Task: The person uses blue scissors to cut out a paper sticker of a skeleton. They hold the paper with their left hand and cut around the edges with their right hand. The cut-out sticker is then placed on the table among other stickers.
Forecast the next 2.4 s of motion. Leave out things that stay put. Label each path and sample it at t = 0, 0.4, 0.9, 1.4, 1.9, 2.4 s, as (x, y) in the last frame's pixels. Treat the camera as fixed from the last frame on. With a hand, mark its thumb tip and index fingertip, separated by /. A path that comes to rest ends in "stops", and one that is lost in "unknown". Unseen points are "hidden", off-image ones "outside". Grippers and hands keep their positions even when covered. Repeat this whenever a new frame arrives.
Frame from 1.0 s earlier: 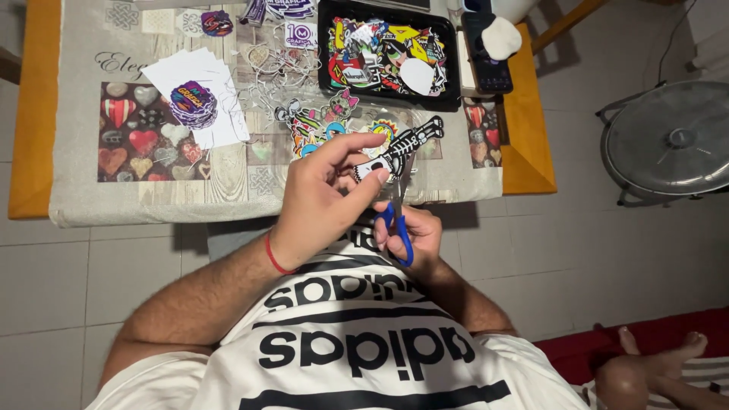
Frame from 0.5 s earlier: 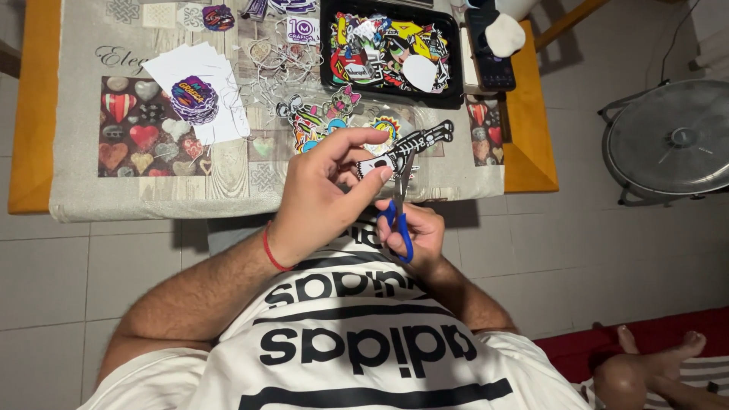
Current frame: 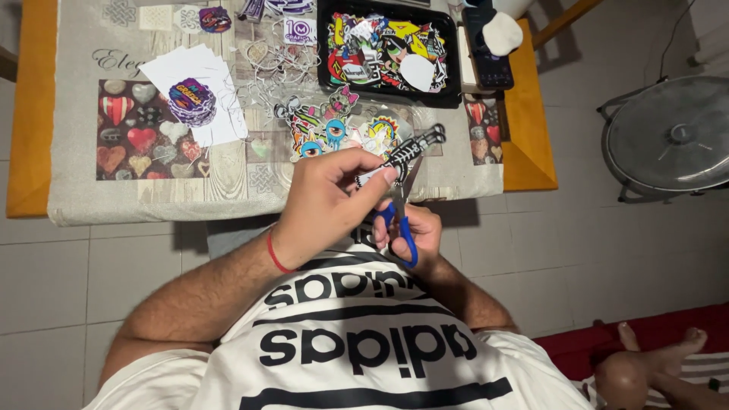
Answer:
right hand: (392, 245)/(373, 223) (393, 246)/(376, 236) (391, 244)/(375, 230) (388, 240)/(375, 223) (384, 239)/(375, 212) (384, 239)/(376, 207)

